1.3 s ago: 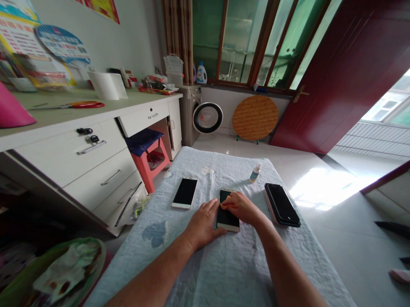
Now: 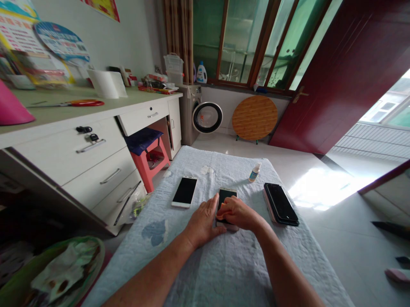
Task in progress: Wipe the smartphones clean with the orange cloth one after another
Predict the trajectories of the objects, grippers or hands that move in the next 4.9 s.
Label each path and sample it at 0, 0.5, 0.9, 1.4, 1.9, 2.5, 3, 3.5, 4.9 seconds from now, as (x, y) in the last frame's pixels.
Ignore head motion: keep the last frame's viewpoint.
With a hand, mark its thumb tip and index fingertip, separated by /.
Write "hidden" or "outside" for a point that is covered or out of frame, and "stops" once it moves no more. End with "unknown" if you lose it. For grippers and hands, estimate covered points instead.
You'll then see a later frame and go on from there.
orange cloth: (221, 213) (221, 202) (222, 195) (222, 187) (222, 204) (236, 194) (226, 195) (236, 191) (236, 199)
left hand: (224, 230)/(221, 195) (224, 222)/(222, 208) (223, 224)/(223, 217) (224, 225)/(225, 219) (226, 226)/(226, 221) (223, 226)/(226, 219) (223, 225)/(226, 220) (223, 226)/(226, 221) (223, 226)/(226, 216)
right hand: (223, 215)/(218, 221) (223, 202)/(216, 204) (223, 204)/(219, 208) (224, 188)/(220, 189) (225, 207)/(220, 209) (236, 193)/(233, 195) (229, 197)/(224, 195) (239, 191)/(235, 193) (236, 200)/(233, 202)

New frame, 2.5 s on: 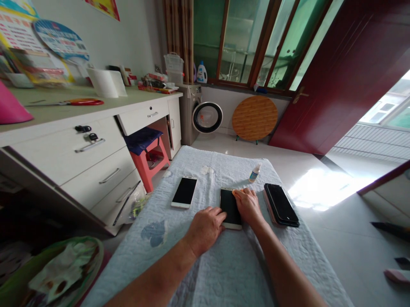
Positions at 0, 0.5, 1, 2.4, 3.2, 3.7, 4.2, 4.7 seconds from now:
orange cloth: (236, 194) (226, 195) (236, 191) (236, 199) (233, 198) (228, 208) (237, 195) (240, 210)
left hand: (223, 226)/(226, 220) (223, 226)/(226, 221) (223, 226)/(226, 222) (223, 227)/(226, 217) (223, 228)/(225, 211) (223, 228)/(225, 205) (223, 227)/(225, 215) (223, 228)/(225, 214)
right hand: (236, 194)/(233, 195) (229, 197)/(224, 195) (239, 192)/(235, 193) (236, 200)/(233, 203) (235, 199)/(231, 200) (233, 211)/(227, 213) (238, 195)/(234, 195) (242, 210)/(240, 217)

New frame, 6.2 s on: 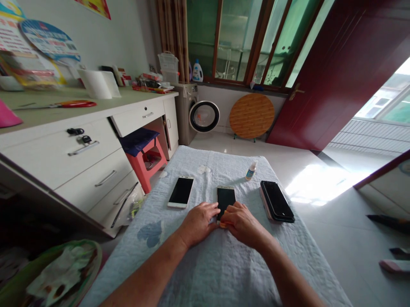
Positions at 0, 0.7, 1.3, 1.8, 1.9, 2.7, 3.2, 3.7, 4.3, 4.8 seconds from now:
orange cloth: (223, 224) (221, 222) (231, 224) (236, 213) (233, 205) (220, 219) (229, 196) (229, 201) (228, 207) (221, 195)
left hand: (219, 224)/(222, 212) (214, 221)/(223, 213) (224, 227)/(222, 213) (222, 228)/(222, 213) (222, 228)/(222, 214) (222, 226)/(220, 199) (223, 226)/(223, 213) (224, 226)/(223, 221) (222, 225)/(222, 222) unknown
right hand: (224, 223)/(224, 229) (222, 222)/(221, 225) (233, 224)/(230, 225) (238, 212)/(235, 215) (237, 205)/(234, 207) (223, 218)/(219, 223) (231, 197)/(229, 199) (222, 205)/(217, 209) (234, 209)/(229, 210) (225, 196)/(221, 197)

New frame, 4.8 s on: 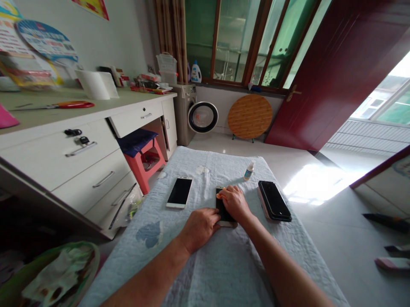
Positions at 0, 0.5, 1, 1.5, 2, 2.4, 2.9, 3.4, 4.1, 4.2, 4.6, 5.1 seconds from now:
orange cloth: (219, 195) (229, 194) (232, 223) (231, 199) (239, 202) (234, 204) (226, 217) (227, 203) (231, 190) (229, 188) (220, 186) (218, 186)
right hand: (223, 196)/(220, 197) (231, 194)/(228, 195) (234, 221)/(229, 225) (234, 201)/(231, 203) (240, 202)/(238, 205) (237, 204)/(235, 207) (231, 218)/(225, 220) (230, 204)/(228, 208) (232, 189)/(231, 193) (231, 187)/(230, 191) (223, 186)/(221, 187) (221, 186)/(218, 187)

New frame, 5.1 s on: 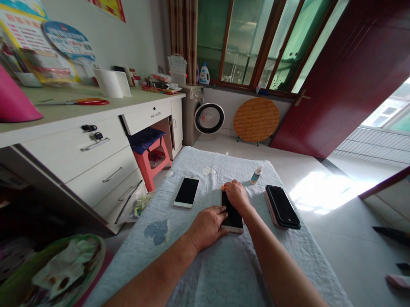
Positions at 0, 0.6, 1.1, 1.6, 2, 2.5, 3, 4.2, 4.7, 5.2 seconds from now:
gold smartphone: (232, 211) (232, 211) (230, 211) (231, 211) (231, 209) (230, 212) (231, 211) (227, 206) (224, 204) (223, 201)
orange cloth: (224, 188) (237, 196) (240, 221) (228, 226) (224, 224) (238, 208) (241, 207) (241, 208) (239, 210) (237, 214)
left hand: (229, 233)/(230, 216) (228, 232)/(229, 216) (227, 233)/(228, 215) (225, 231)/(230, 216) (224, 230)/(229, 214) (220, 230)/(229, 213) (229, 235)/(226, 207) (232, 232)/(230, 204) (227, 227)/(232, 203) (219, 217)/(226, 196)
right hand: (227, 188)/(225, 188) (239, 196)/(236, 198) (240, 221)/(238, 224) (231, 226)/(228, 230) (227, 223)/(224, 225) (241, 211)/(239, 212) (242, 209)/(242, 210) (238, 202)/(238, 203) (238, 203)/(238, 203) (231, 207)/(234, 209)

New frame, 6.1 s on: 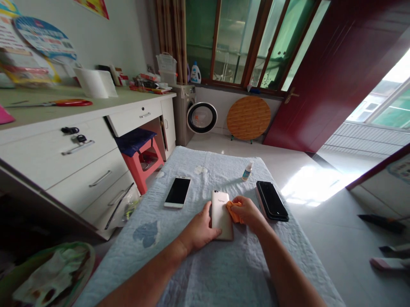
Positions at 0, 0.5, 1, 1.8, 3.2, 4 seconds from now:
orange cloth: (234, 211) (232, 212) (223, 206) (217, 228) (211, 229) (223, 201)
left hand: (220, 233)/(215, 204) (215, 247)/(214, 206) (214, 247)/(215, 206) (217, 244)/(217, 203) (215, 245)/(217, 203) (213, 246)/(216, 203)
right hand: (230, 208)/(231, 207) (230, 207)/(231, 206) (224, 206)/(223, 208) (220, 227)/(213, 231) (214, 226)/(209, 233) (224, 202)/(221, 204)

